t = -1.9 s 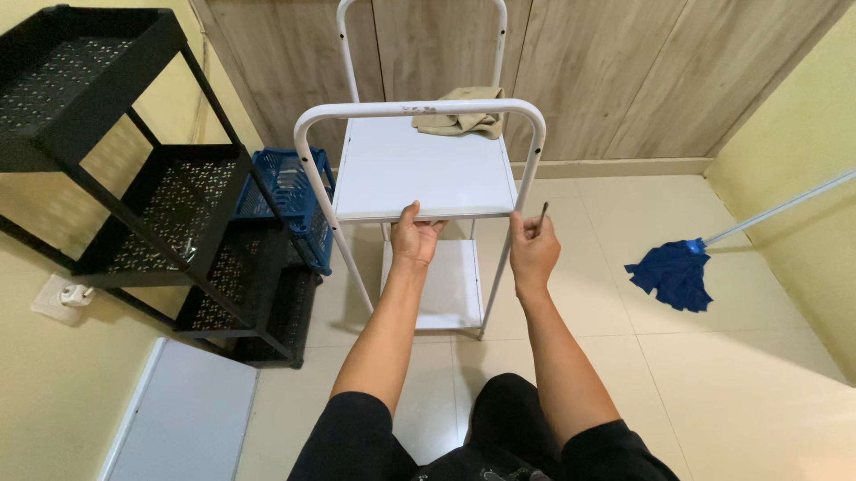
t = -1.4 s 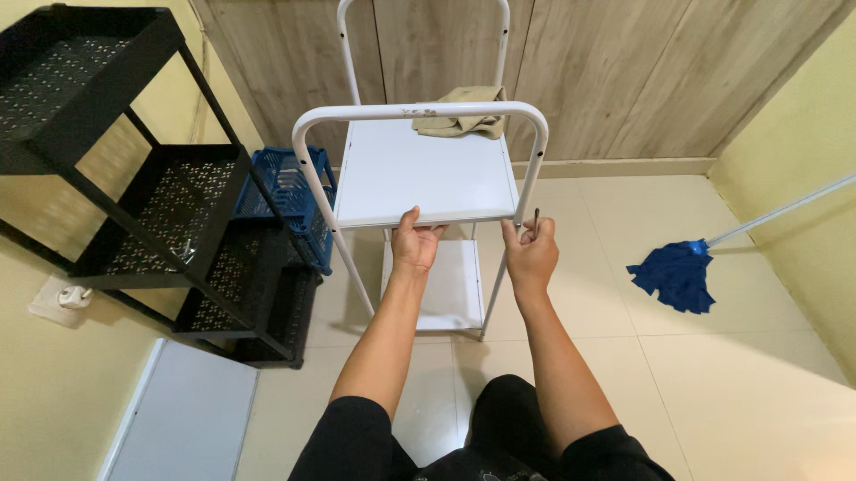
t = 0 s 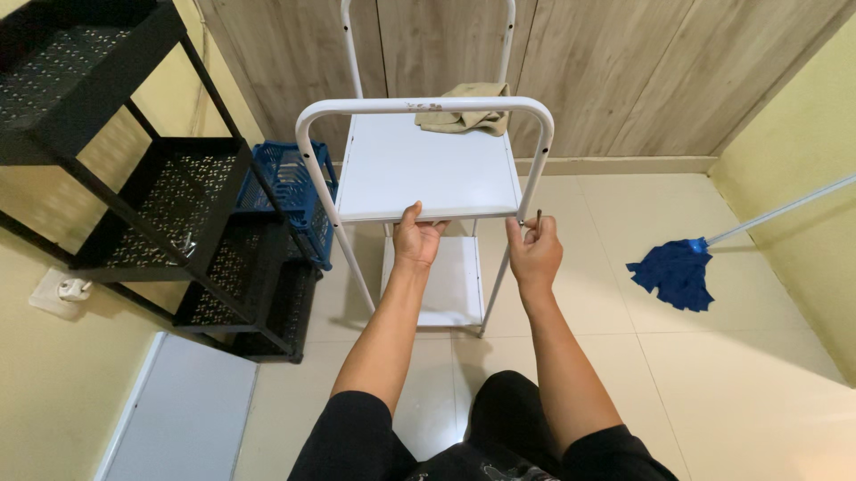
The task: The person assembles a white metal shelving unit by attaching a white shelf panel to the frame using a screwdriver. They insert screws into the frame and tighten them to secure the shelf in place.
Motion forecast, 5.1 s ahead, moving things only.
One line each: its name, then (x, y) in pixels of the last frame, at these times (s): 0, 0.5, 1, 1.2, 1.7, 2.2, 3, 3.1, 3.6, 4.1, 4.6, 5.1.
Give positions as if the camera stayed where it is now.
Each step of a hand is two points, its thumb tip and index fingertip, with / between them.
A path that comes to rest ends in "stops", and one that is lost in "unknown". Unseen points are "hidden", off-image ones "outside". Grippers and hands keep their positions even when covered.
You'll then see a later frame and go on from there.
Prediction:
white shelf panel: (429, 163) (430, 163) (429, 164) (428, 164) (427, 165) (427, 165) (426, 167) (425, 167) (412, 185) (418, 232) (427, 315) (352, 386)
red and black screwdriver: (532, 246) (531, 248) (531, 251) (530, 251) (530, 257) (531, 253) (531, 264) (531, 266) (569, 305) (560, 323) (537, 346) (500, 352)
long silver bolt: (522, 222) (522, 224) (520, 226) (521, 226) (520, 233) (520, 233) (520, 234) (519, 235) (551, 270) (539, 286) (505, 318) (462, 329)
beige cloth: (464, 112) (464, 112) (464, 112) (464, 112) (464, 112) (464, 112) (464, 112) (464, 112) (456, 149) (466, 216) (484, 332) (484, 332)
left hand: (418, 203)/(420, 192) (417, 202)/(417, 191) (417, 204)/(415, 192) (417, 205)/(414, 192) (416, 206)/(415, 191) (415, 206)/(411, 192) (416, 208)/(410, 193) (415, 207)/(411, 193) (410, 225)/(401, 210) (421, 267)/(417, 257) (411, 343)/(412, 327) (332, 374)/(326, 343)
right hand: (511, 224)/(529, 231) (516, 220)/(527, 231) (513, 226)/(528, 233) (517, 223)/(523, 235) (511, 230)/(527, 237) (510, 231)/(524, 244) (515, 235)/(527, 244) (515, 236)/(528, 248) (556, 274)/(565, 285) (545, 292)/(554, 300) (511, 320)/(521, 324) (471, 330)/(480, 334)

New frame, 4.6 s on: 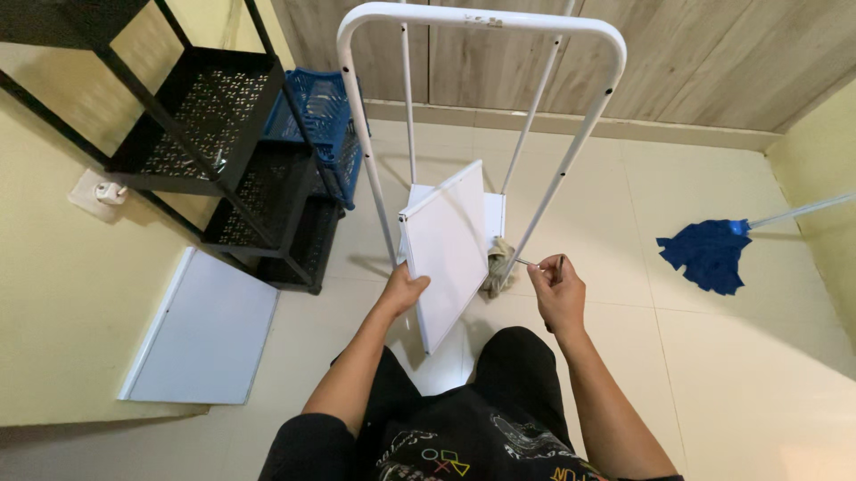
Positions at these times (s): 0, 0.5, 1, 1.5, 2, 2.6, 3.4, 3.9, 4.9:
white shelf panel: (445, 254) (367, 310) (273, 325) (231, 357) (217, 342) (203, 339) (255, 354) (282, 349) hidden
red and black screwdriver: (555, 294) (517, 296) (475, 293) (420, 291) (402, 282) (428, 277) (464, 282) (488, 291) (514, 275)
long silver bolt: (527, 263) (482, 269) (441, 266) (380, 274) (361, 266) (393, 257) (433, 257) (459, 267) (489, 265)
left hand: (426, 279)/(429, 263) (349, 296)/(346, 267) (243, 323)/(230, 287) (208, 344)/(187, 325) (207, 324)/(193, 300) (201, 329)/(167, 310) (251, 331)/(208, 319) (350, 313)/(332, 296) (455, 255)/(460, 239)
right hand: (533, 266)/(542, 271) (491, 271)/(499, 276) (448, 267)/(457, 269) (388, 274)/(397, 274) (369, 266)/(379, 265) (400, 255)/(408, 256) (439, 255)/(447, 257) (465, 266)/(472, 266) (495, 263)/(499, 265)

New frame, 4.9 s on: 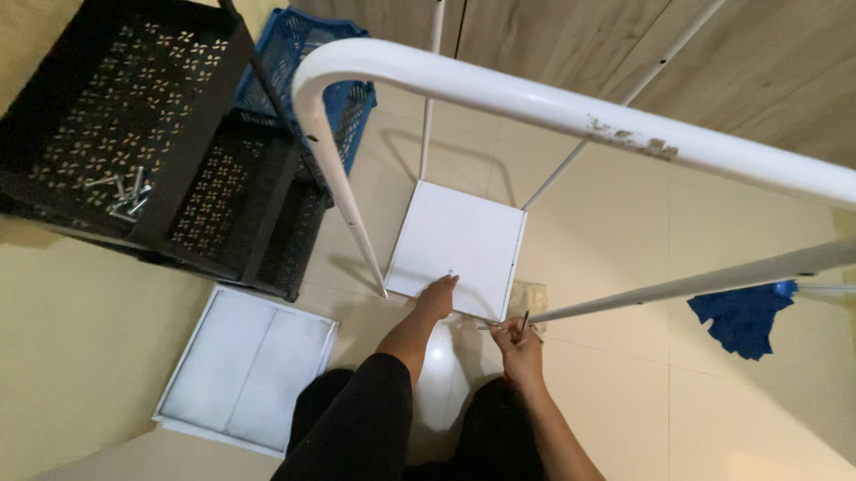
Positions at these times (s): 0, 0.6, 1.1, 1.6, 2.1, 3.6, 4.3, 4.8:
red and black screwdriver: (516, 349) (523, 354) (520, 358) (498, 455) outside (444, 457) (438, 412) (517, 401)
long silver bolt: (488, 329) (492, 337) (494, 315) (455, 382) (435, 425) (397, 406) (19, 248) (85, 203)
small metal nut: (451, 273) hidden hidden (438, 355) (422, 396) hidden hidden hidden
left hand: (448, 292)/(458, 271) (440, 289)/(438, 291) (461, 285)/(467, 279) (430, 367)/(439, 357) (410, 417)/(417, 405) (381, 416)/(374, 347) (27, 250)/(37, 242) (83, 201)/(72, 195)
right hand: (495, 328)/(500, 332) (498, 339)/(504, 341) (501, 318)/(509, 319) (464, 404)/(475, 399) (445, 441)/(456, 435) (414, 417)/(420, 431) (398, 377)/(402, 379) (511, 350)/(510, 356)

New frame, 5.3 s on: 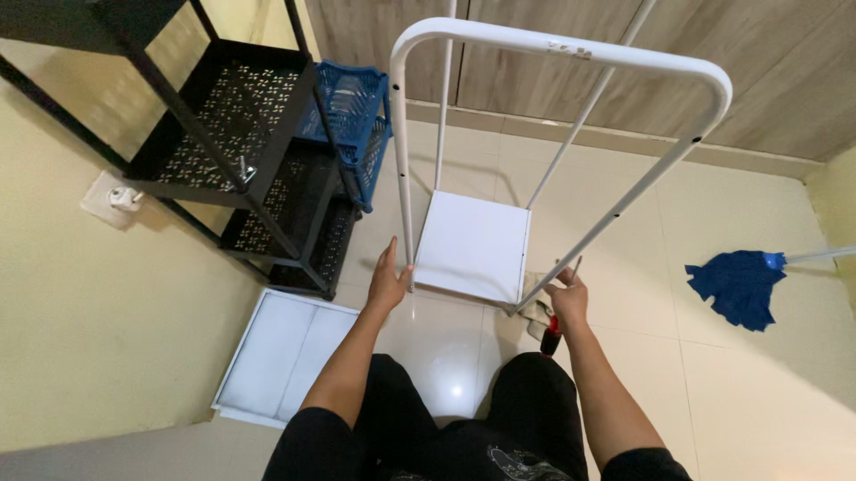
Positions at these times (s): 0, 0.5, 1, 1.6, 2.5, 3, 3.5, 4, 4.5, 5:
white metal shelving frame: (495, 187) (501, 178) (507, 204) (500, 230) (488, 244) (478, 253) (477, 256) (484, 266) stops
red and black screwdriver: (560, 310) (560, 289) (580, 267) (576, 271) (579, 267) (563, 321) (534, 340) (604, 323) (573, 333) (573, 333)
left hand: (409, 262)/(395, 236) (408, 246)/(411, 244) (404, 222)/(406, 211) (404, 225)/(403, 207) (421, 225)/(412, 196) (509, 330)/(518, 317) (511, 340)/(525, 354) (520, 366)/(526, 349) (529, 371)/(518, 348) (530, 371)/(519, 351)
right hand: (549, 283)/(564, 262) (545, 254)/(545, 268) (570, 229)/(571, 245) (562, 229)/(563, 249) (561, 228)/(568, 225) (567, 267)/(553, 276) (532, 364)/(512, 336) (596, 314)/(593, 311) (561, 330)/(559, 325) (561, 330)/(559, 326)

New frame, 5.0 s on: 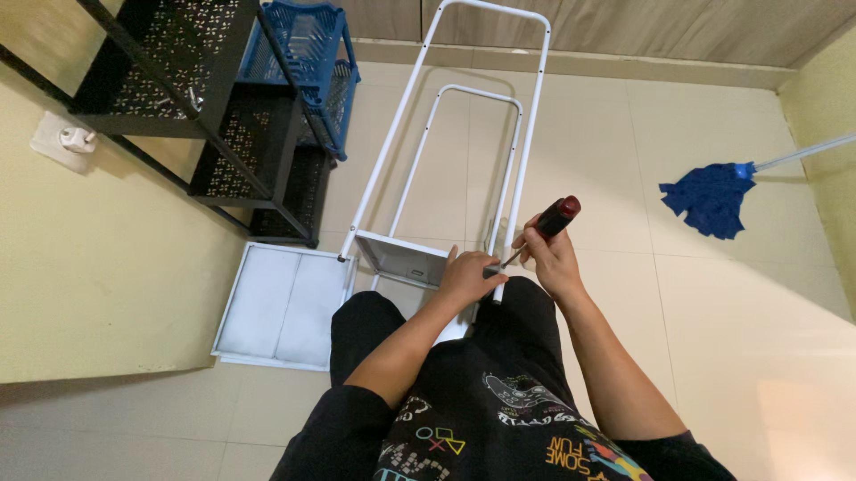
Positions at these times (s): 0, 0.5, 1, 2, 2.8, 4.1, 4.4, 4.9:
red and black screwdriver: (542, 231) (546, 230) (528, 233) (526, 230) (526, 235) (532, 240) (524, 237) (520, 244)
left hand: (506, 279)/(495, 263) (506, 282)/(495, 264) (507, 281)/(498, 257) (517, 247)/(520, 242) (520, 254)/(517, 250) (522, 255)/(528, 250) (516, 252)/(524, 249) (517, 251)/(521, 245)
right hand: (529, 229)/(528, 226) (533, 227)/(533, 226) (510, 241)/(527, 213) (514, 235)/(528, 208) (512, 241)/(525, 216) (512, 237)/(545, 218) (524, 247)/(529, 206) (500, 249)/(526, 212)

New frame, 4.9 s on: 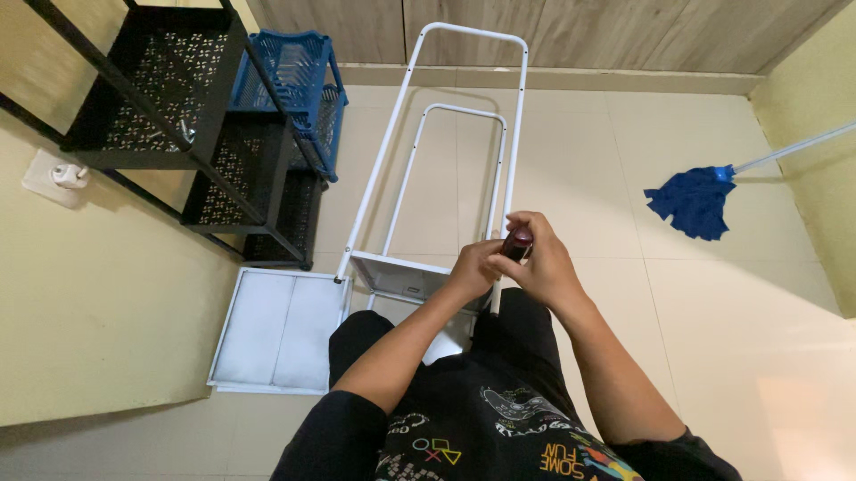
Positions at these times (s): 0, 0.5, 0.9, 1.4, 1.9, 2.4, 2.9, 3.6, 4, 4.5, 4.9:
left hand: (510, 259)/(513, 254) (519, 255)/(514, 238) (521, 263)/(515, 236) (510, 254)/(517, 238) (504, 296)/(494, 255) (506, 303)/(495, 276) (505, 306)/(494, 278) (498, 277)/(499, 276) (499, 280)/(500, 280) (500, 281)/(504, 280) (488, 272)/(489, 256)
right hand: (492, 258)/(515, 221) (501, 249)/(529, 217) (513, 250)/(523, 212) (503, 245)/(524, 217) (507, 252)/(516, 223) (498, 243)/(512, 221) (504, 236)/(534, 221) (507, 255)/(511, 223) (502, 242)/(526, 219) (522, 252)/(518, 212) (501, 243)/(504, 228)

